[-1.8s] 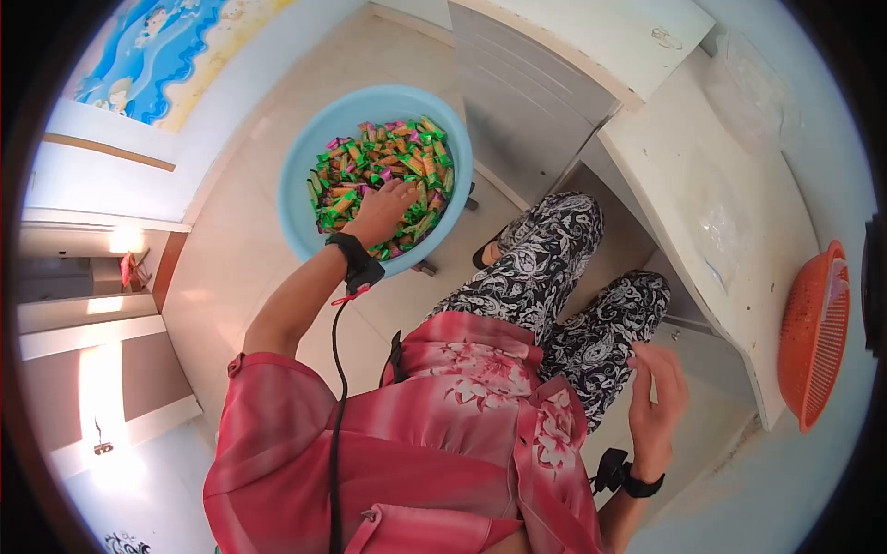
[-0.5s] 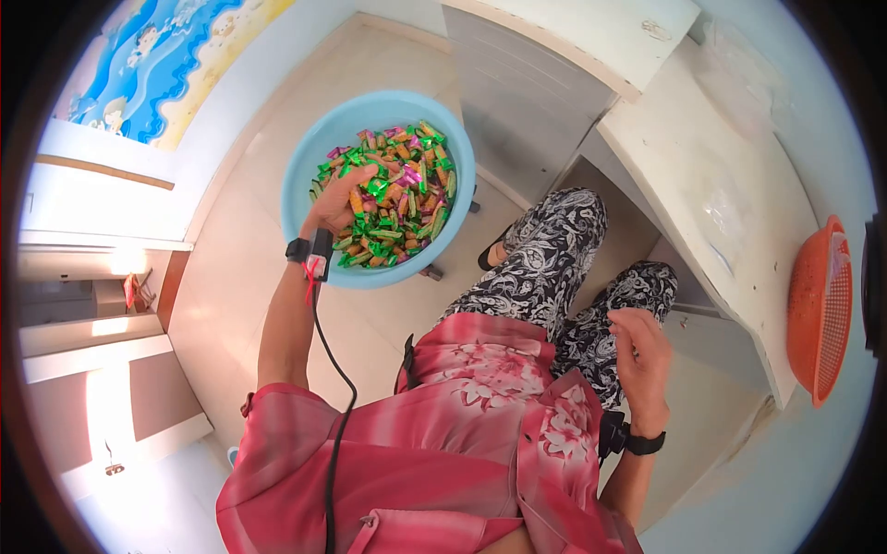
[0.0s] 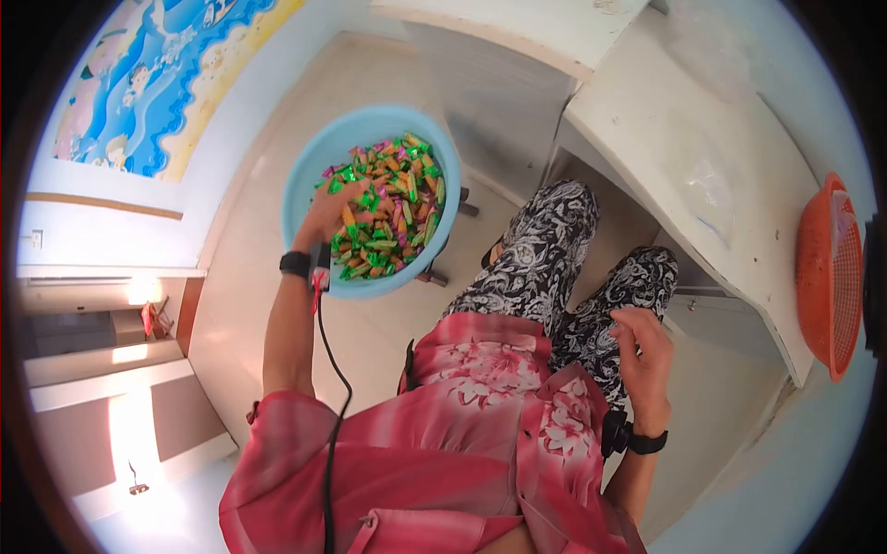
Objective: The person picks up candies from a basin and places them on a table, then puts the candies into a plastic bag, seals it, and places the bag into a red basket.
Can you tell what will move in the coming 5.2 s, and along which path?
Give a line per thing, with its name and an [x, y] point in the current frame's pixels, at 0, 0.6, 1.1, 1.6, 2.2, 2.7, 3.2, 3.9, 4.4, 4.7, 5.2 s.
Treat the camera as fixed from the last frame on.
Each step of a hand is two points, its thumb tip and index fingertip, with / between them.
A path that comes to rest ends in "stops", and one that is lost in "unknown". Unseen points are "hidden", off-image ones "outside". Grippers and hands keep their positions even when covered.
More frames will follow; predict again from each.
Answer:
handful of green-wrapped candies: [348, 194] [679, 83] [669, 84] stops
handful of green-wrapped candies: hidden hidden hidden hidden hidden hidden hidden [415, 167] [407, 152] [415, 138] [493, 155]
left hand: [365, 184]/[369, 177] [698, 113]/[688, 73] [653, 104]/[645, 65] [391, 225]/[384, 215] [423, 233]/[411, 220] [394, 192]/[379, 180] [403, 197]/[384, 189] [428, 189]/[429, 165] [422, 166]/[419, 156] [429, 146]/[424, 138] [511, 164]/[522, 146]
right hand: [621, 328]/[614, 315] [633, 346]/[631, 334] [635, 342]/[633, 330] [614, 334]/[608, 321] [619, 326]/[610, 313] [627, 325]/[622, 310] [636, 332]/[628, 321] [629, 328]/[620, 315] [631, 331]/[627, 318] [675, 266]/[671, 250] [700, 126]/[687, 111]

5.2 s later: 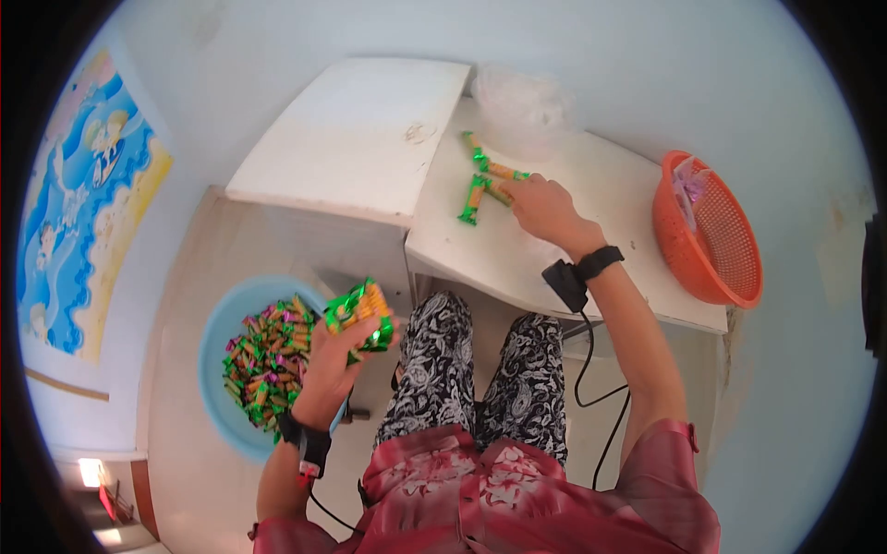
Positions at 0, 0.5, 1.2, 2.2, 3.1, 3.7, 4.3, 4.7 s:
clear plastic zip bag: [551, 254] [551, 254] [551, 254] [553, 248] [564, 262] [574, 264] [554, 275] [547, 275]
handful of green-wrapped candies: [359, 313] [448, 291] [484, 187] stops
green and orange wrapped candy: hidden [482, 282] [606, 325] [585, 326] [568, 304] [568, 289] [520, 274] [527, 282]
green and orange wrapped candy: [498, 193] [472, 194] stops
left hand: [373, 318]/[377, 298] [475, 306]/[475, 275] [491, 203]/[498, 142] [525, 275]/[524, 266] [555, 288]/[551, 283] [556, 306]/[556, 301] [550, 311]/[557, 296] [495, 275]/[498, 225]
right hand: [521, 203]/[508, 194] [484, 284]/[474, 254] [619, 319]/[618, 298] [596, 332]/[608, 314] [573, 318]/[586, 303] [565, 304]/[583, 299] [557, 322]/[554, 289] [555, 311]/[555, 293]

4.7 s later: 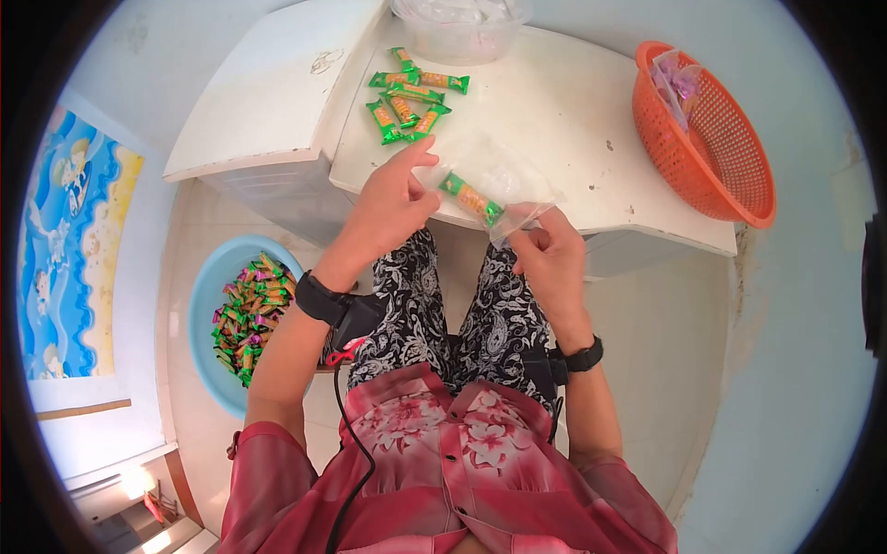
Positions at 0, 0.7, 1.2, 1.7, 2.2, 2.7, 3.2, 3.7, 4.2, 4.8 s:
green and orange wrapped candy: [471, 198] [468, 204] [449, 187] [451, 189] [451, 189] [451, 189] [451, 189] [463, 193] stops
green and orange wrapped candy: [427, 122] [427, 122] [427, 122] [425, 123] [464, 171] [525, 276] [556, 261] [512, 220] [513, 206] [476, 184]
left hand: [430, 195]/[429, 137] [445, 211]/[473, 180] [424, 188]/[440, 155] [425, 141]/[406, 129] [437, 189]/[434, 164] [491, 282]/[510, 252] [493, 245]/[497, 234] [493, 260]/[512, 249] [444, 185]/[441, 152] [450, 183]/[452, 142]
right hand: [510, 230]/[509, 207] [506, 238]/[499, 218] [548, 254]/[534, 237] [536, 281]/[522, 269] [540, 271]/[542, 247] [548, 295]/[554, 268] [567, 289]/[579, 272] [523, 249]/[535, 232] [521, 244]/[533, 222] [506, 219]/[499, 194]

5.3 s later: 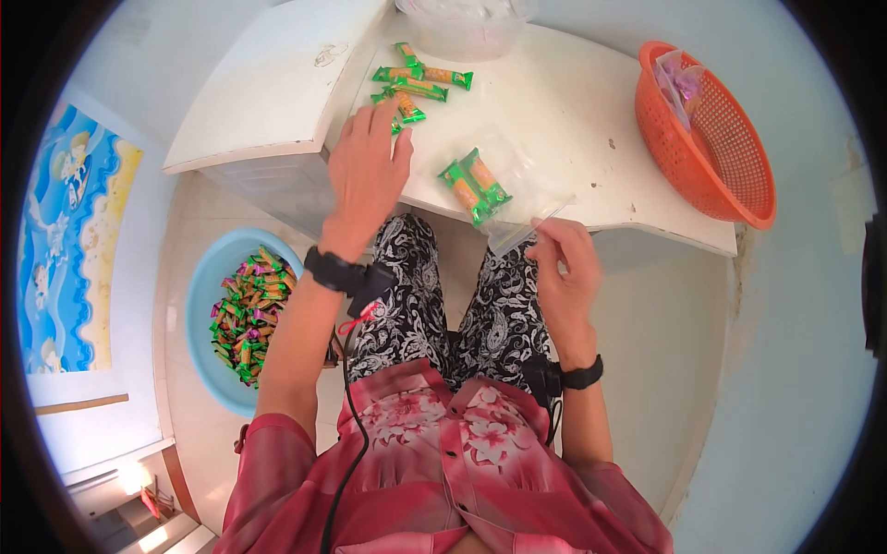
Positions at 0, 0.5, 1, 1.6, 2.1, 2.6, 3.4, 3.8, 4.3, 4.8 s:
clear plastic zip bag: [506, 191] [506, 191] [506, 191] [522, 183] [524, 183] [528, 185] [528, 186] [519, 186] [525, 195] [525, 195]
green and orange wrapped candy: [464, 193] [464, 193] [464, 193] [464, 193] [464, 193] [464, 193] [482, 190] [476, 188] [487, 199] [487, 199]
green and orange wrapped candy: [387, 111] [379, 120] [508, 253] [569, 258] [559, 234] [574, 249] [527, 187] [506, 173] stops
green and orange wrapped candy: [406, 105] [406, 105] [406, 105] [406, 105] [406, 105] [406, 105] [406, 105] [406, 105] [405, 104] [422, 134]
left hand: [406, 135]/[395, 103] [378, 139]/[367, 103] [480, 259]/[523, 208] [521, 241]/[521, 217] [521, 238]/[519, 220] [517, 227]/[519, 222] [526, 247]/[543, 232] [526, 252]/[543, 234] [425, 119]/[405, 92] [412, 154]/[409, 126]
right hand: [542, 236]/[535, 219] [562, 255]/[558, 238] [537, 280]/[545, 245] [583, 282]/[599, 272] [574, 259]/[589, 249] [588, 281]/[601, 264] [540, 227]/[557, 210] [537, 217]/[541, 186] [574, 249]/[569, 231] [574, 262]/[573, 242]

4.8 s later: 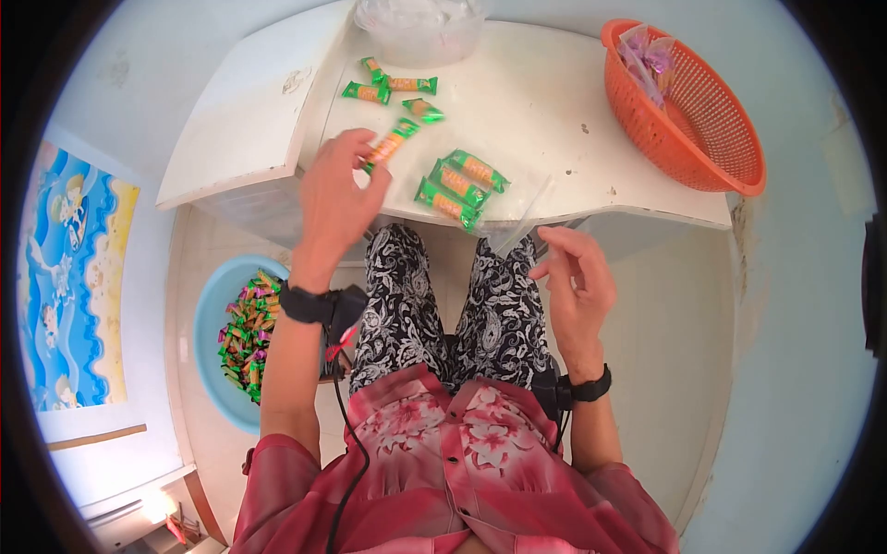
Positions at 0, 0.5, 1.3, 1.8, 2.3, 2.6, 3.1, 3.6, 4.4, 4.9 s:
clear plastic zip bag: [485, 197] [485, 197] [514, 179] [502, 179] [486, 174] [487, 191] [483, 191] [485, 190] [478, 178] [478, 178]
green and orange wrapped candy: [448, 204] [448, 204] [443, 197] [440, 194] [431, 192] [454, 208] [460, 211] [449, 206] [439, 167] [439, 167]
green and orange wrapped candy: [459, 184] [459, 184] [454, 178] [451, 175] [445, 174] [462, 185] [468, 191] [457, 187] [460, 161] [460, 161]
green and orange wrapped candy: [477, 170] [477, 170] [472, 167] [469, 165] [457, 166] [477, 168] [476, 176] [469, 171] [480, 161] [480, 161]
green and orange wrapped candy: [388, 145] [518, 257] [564, 226] [524, 178] [479, 159] [486, 155] [481, 159] [480, 157] [500, 160] [500, 160]
green and orange wrapped candy: [423, 111] [423, 111] [423, 111] [423, 111] [423, 111] [423, 111] [423, 111] [423, 111] [438, 114] [463, 195]
left hand: [380, 166]/[374, 139] [491, 266]/[513, 247] [510, 206]/[511, 202] [520, 215]/[525, 208] [518, 216]/[520, 203] [430, 161]/[430, 128] [455, 169]/[464, 137] [448, 214]/[440, 143] [415, 124]/[419, 97] [420, 200]/[435, 174]
right hand: [551, 253]/[546, 233] [549, 266]/[552, 232] [583, 248]/[594, 225] [537, 206]/[552, 197] [521, 192]/[524, 179] [530, 208]/[522, 182] [526, 209]/[506, 177] [558, 203]/[560, 172] [562, 226]/[566, 208] [519, 240]/[525, 199]

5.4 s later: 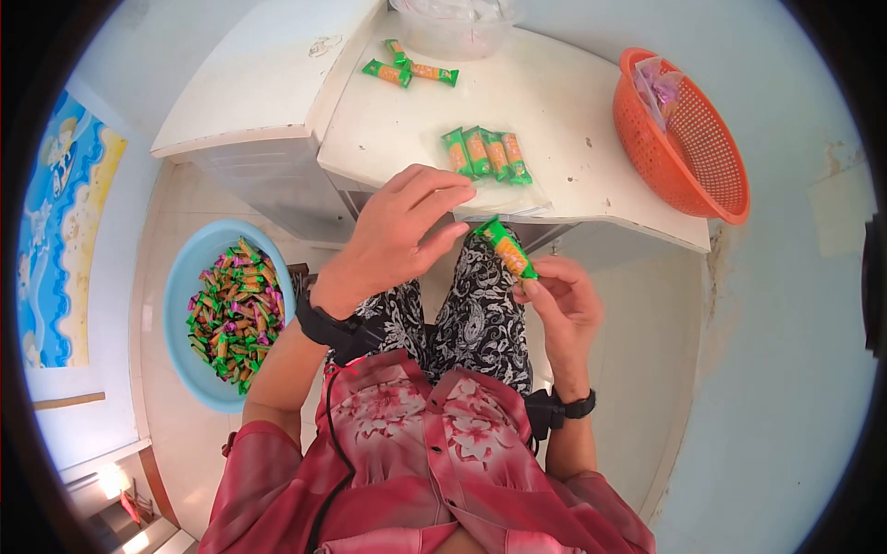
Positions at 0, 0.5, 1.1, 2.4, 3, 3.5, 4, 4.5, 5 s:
green and orange wrapped candy: [459, 155] [459, 155] [452, 159] [449, 172] stops
green and orange wrapped candy: [507, 249] [516, 242] [479, 174] [471, 165] [478, 158] stops
green and orange wrapped candy: [387, 73] [387, 73] [387, 73] [387, 73] [391, 68] [411, 83] [497, 259] [522, 250] [492, 205]
left hand: [458, 229]/[472, 196] [464, 210]/[470, 200] [470, 218]/[481, 204] [468, 233]/[477, 217] [389, 91]/[398, 64] [402, 98]/[412, 80] [479, 269]/[515, 250] [419, 151]/[422, 103] [440, 151]/[448, 108]
right hand: [527, 285]/[534, 267] [530, 273]/[538, 259] [494, 207]/[500, 189] [490, 210]/[491, 191] [542, 253]/[538, 241] [541, 258]/[540, 246] [521, 285]/[525, 271] [542, 275]/[546, 268] [517, 222]/[518, 218]

